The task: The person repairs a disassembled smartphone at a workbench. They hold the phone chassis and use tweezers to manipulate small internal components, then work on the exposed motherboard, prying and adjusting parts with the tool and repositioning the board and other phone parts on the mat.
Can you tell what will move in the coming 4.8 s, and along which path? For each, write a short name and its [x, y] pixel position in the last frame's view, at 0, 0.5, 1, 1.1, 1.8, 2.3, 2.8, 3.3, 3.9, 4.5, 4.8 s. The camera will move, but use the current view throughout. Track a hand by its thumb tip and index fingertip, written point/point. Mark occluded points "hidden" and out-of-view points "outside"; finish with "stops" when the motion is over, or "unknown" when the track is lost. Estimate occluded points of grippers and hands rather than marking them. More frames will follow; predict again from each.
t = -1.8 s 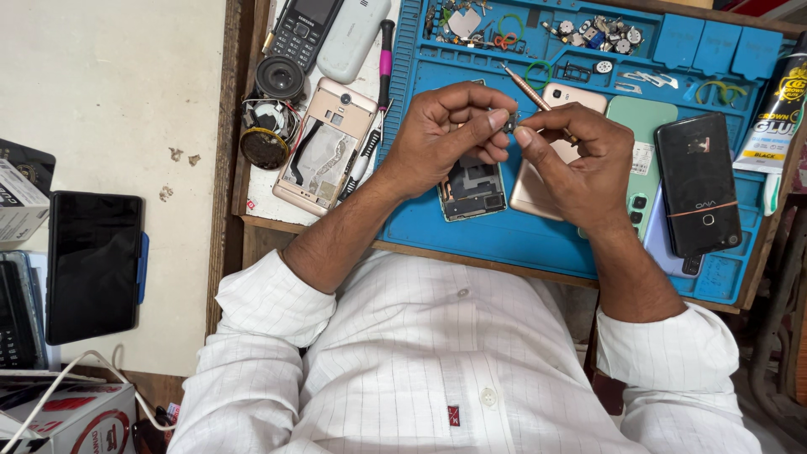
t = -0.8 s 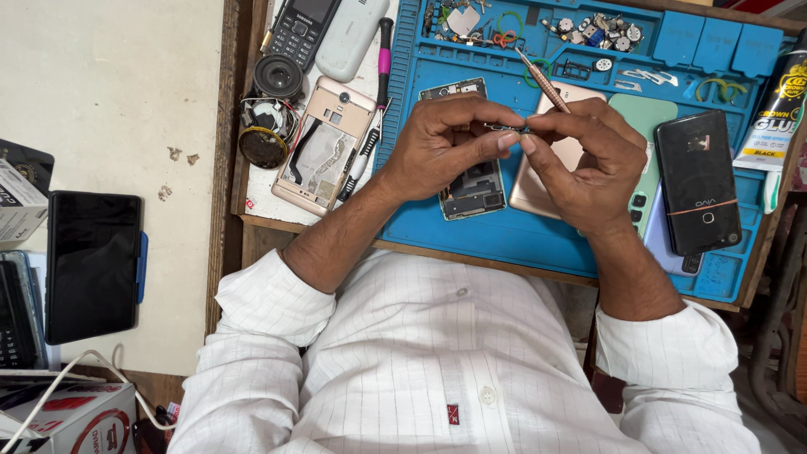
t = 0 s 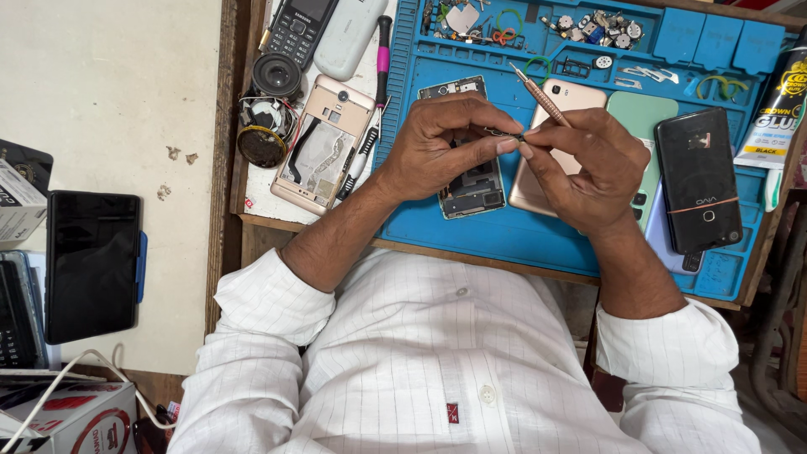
small circuit board: [509, 135] [512, 135] [516, 124] [513, 120] [514, 121] [511, 122] [509, 121] [517, 112] [519, 115] [527, 111] [530, 109]
slim rose-gold pry tool: [545, 102] [550, 98] [551, 83] [553, 77] [535, 90] [534, 92] [534, 92] [546, 87] [545, 88] [554, 85] [556, 81]
left hand: [507, 144]/[515, 130] [506, 145]/[516, 129] [502, 136]/[516, 114] [502, 135]/[513, 112] [505, 138]/[513, 113] [503, 137]/[509, 114] [498, 134]/[507, 113] [499, 131]/[505, 99] [498, 133]/[504, 107] stops
right hand: [523, 146]/[535, 133] [523, 144]/[540, 130] [522, 139]/[540, 116] [521, 134]/[542, 111] [527, 131]/[532, 119] [524, 133]/[528, 122] [530, 127]/[525, 124] [543, 119]/[537, 117] [543, 123]/[538, 119] [555, 116]/[549, 115] [558, 112]/[551, 111]

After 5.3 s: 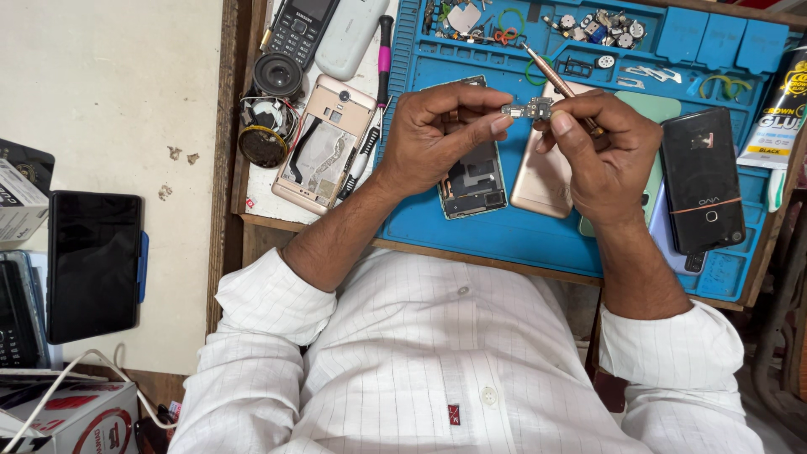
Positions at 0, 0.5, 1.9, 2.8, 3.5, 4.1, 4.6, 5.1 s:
small circuit board: [531, 110] [530, 110] [526, 113] [517, 110] [517, 118] [519, 116] [507, 128] [496, 125]
slim rose-gold pry tool: [556, 82] [557, 83] [568, 81] [556, 81] [547, 88] [548, 91] [529, 99] [522, 100]
left hand: [497, 126]/[505, 103] [496, 123]/[504, 101] [496, 127]/[501, 112] [484, 109]/[495, 102] [485, 107]/[500, 106] [488, 112]/[500, 113] [485, 121]/[488, 117] [478, 120]/[481, 115]
right hand: [560, 116]/[552, 116] [560, 117]/[552, 117] [552, 117]/[553, 104] [542, 121]/[539, 106] [530, 133]/[538, 121] [535, 131]/[540, 122] [522, 136]/[523, 137] [509, 134]/[509, 129]

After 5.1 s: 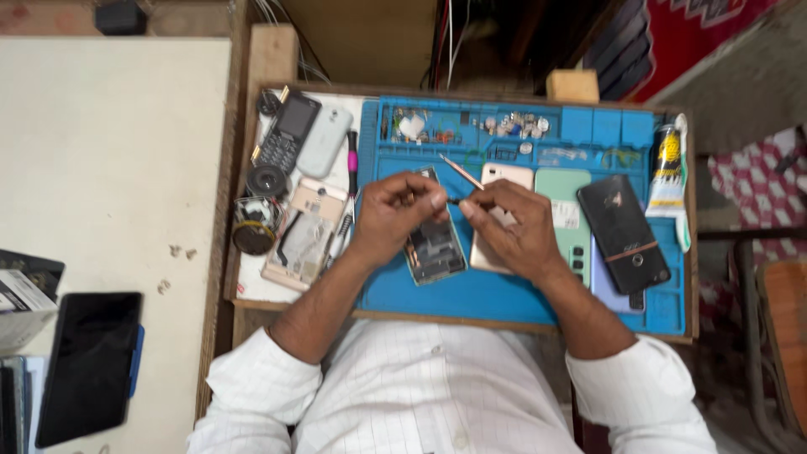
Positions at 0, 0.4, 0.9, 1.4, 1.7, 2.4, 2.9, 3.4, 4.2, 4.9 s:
small circuit board: [454, 202] [457, 195] [452, 194] [450, 195] [455, 197] [463, 198] [429, 162] [426, 173] [415, 172] [419, 172]
slim rose-gold pry tool: [472, 180] [473, 169] [469, 163] [464, 166] [463, 167] [470, 168] [507, 158] [468, 168] [496, 166] [619, 185]
gold ASUS phone: [501, 217] [501, 217] [501, 217] [501, 217] [501, 217] [501, 217] [501, 217] [499, 195] [473, 228] [547, 232]
black Vivo phone: [623, 235] [623, 235] [623, 235] [623, 235] [623, 235] [623, 235] [623, 235] [623, 235] [623, 235] [599, 210]
lavender phone: [608, 285] [608, 285] [608, 285] [608, 285] [608, 285] [608, 285] [608, 285] [608, 285] [608, 285] [590, 252]
left hand: [438, 199]/[441, 195] [440, 202]/[444, 189] [433, 200]/[439, 186] [430, 202]/[436, 183] [437, 208]/[441, 193] [444, 211]/[451, 200] [420, 174]/[426, 168] [410, 179]/[415, 176] [397, 174]/[402, 175] [401, 174]/[406, 175]
right hand: [465, 208]/[465, 204] [467, 204]/[465, 190] [461, 205]/[460, 183] [461, 209]/[458, 188] [459, 208]/[457, 189] [471, 205]/[466, 191] [472, 232]/[498, 170] [464, 243]/[466, 178] [453, 257]/[491, 174] [564, 236]/[608, 192]

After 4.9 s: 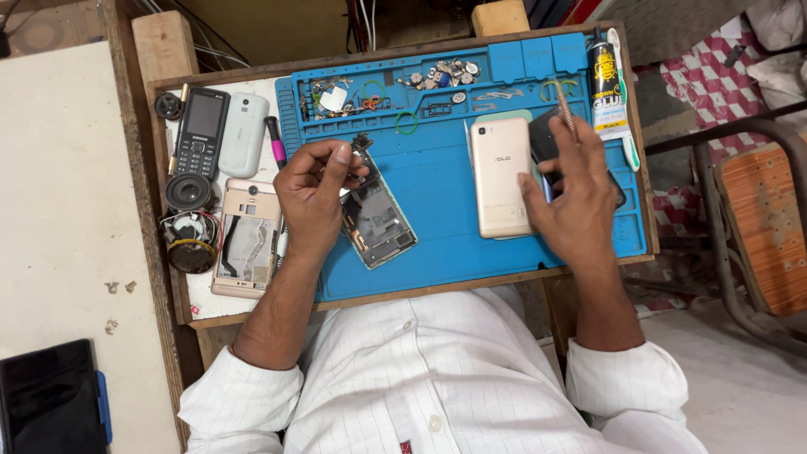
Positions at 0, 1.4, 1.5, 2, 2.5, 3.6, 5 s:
small circuit board: [361, 144] [360, 146] [361, 145] [364, 146] [342, 126] [309, 179] hidden
slim rose-gold pry tool: [566, 113] [495, 140] [504, 138] [520, 145] [448, 159] [406, 185] [401, 240]
open smartphone chassis: [372, 212] [372, 212] [372, 212] [372, 212] [372, 212] [356, 205] [331, 214]
gold ASUS phone: [504, 178] [503, 170] [506, 171] [513, 163] [526, 169] stops
mint green phone: [504, 116] [508, 113] [481, 163] [490, 181] [474, 190] stops
black Vivo phone: [549, 145] [587, 152] stops
lavender phone: [547, 189] [584, 228] [588, 229] [597, 228] [577, 223] stops
left hand: [342, 150]/[348, 149] [341, 154]/[348, 152] [343, 153]/[350, 151] [345, 152]/[351, 150] [324, 131]/[329, 130] [315, 196]/[295, 179] unknown
right hand: [522, 178]/[556, 123] [485, 190]/[497, 148] [486, 186]/[501, 145] [503, 195]/[516, 153] [442, 210]/[441, 176] [399, 260]/[405, 204] [415, 265]/[411, 249]

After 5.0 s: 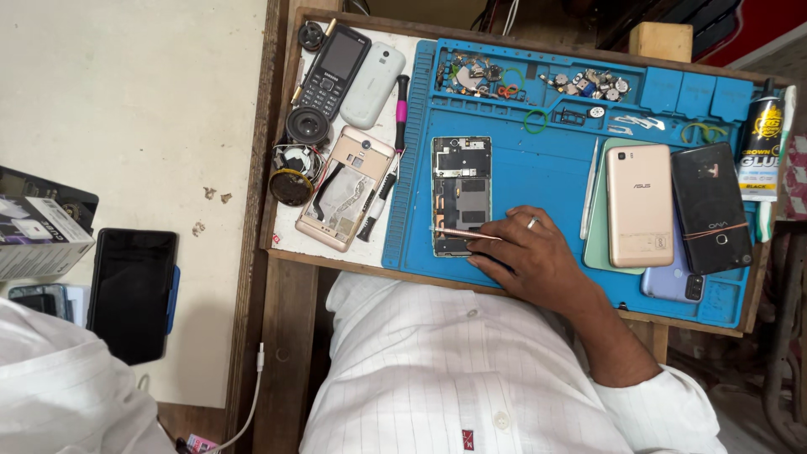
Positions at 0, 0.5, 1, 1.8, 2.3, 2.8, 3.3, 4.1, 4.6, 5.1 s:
slim rose-gold pry tool: [469, 235] [464, 234] [482, 213] [487, 223] [565, 179] [519, 187] [500, 183] [500, 183] [516, 199] [534, 215]
open smartphone chassis: [462, 197] [462, 197] [462, 197] [462, 197] [462, 197] [462, 197] [464, 200] [469, 186] [475, 190] [489, 191]
right hand: [472, 263]/[474, 247] [469, 265]/[471, 247] [482, 249]/[486, 235] [481, 255]/[488, 247] [543, 216]/[549, 186] [533, 241]/[515, 227] [460, 265]/[487, 200] [517, 229]/[532, 195] [526, 219]/[534, 216] [527, 226]/[529, 206]

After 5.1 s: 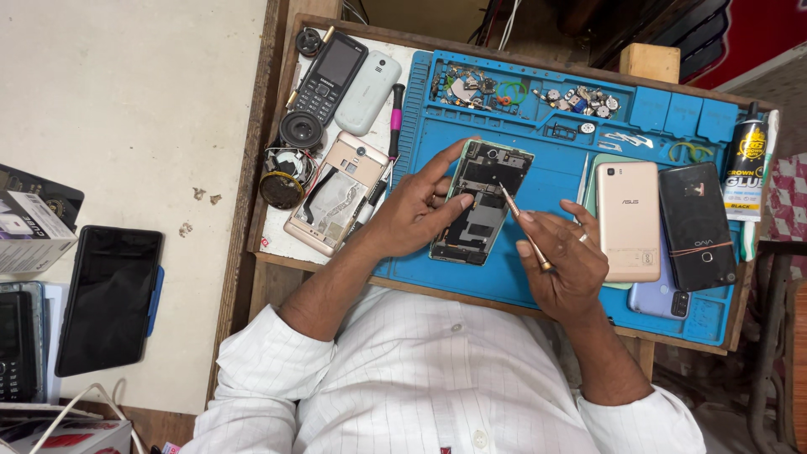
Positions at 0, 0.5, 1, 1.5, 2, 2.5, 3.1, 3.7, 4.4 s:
slim rose-gold pry tool: [525, 227] [516, 231] [510, 233] [506, 238] [501, 236] [501, 236] [499, 235] [492, 235] [527, 225]
open smartphone chassis: [480, 202] [481, 201] [474, 197] [466, 182] [472, 198] [473, 200] [471, 199] [471, 194] [466, 184]
left hand: [465, 201]/[469, 135] [466, 204]/[467, 137] [461, 194]/[459, 130] [453, 184]/[441, 119] [462, 204]/[462, 130] [461, 207]/[465, 133] [458, 208]/[461, 132] [453, 198]/[455, 125] [453, 192]/[445, 119]
right hand: [518, 238]/[520, 218] [511, 240]/[512, 220] [508, 242]/[506, 224] [501, 249]/[500, 228] [498, 252]/[496, 229] [496, 250]/[493, 229] [495, 250]/[491, 229] [489, 251]/[486, 230] [517, 238]/[514, 224]

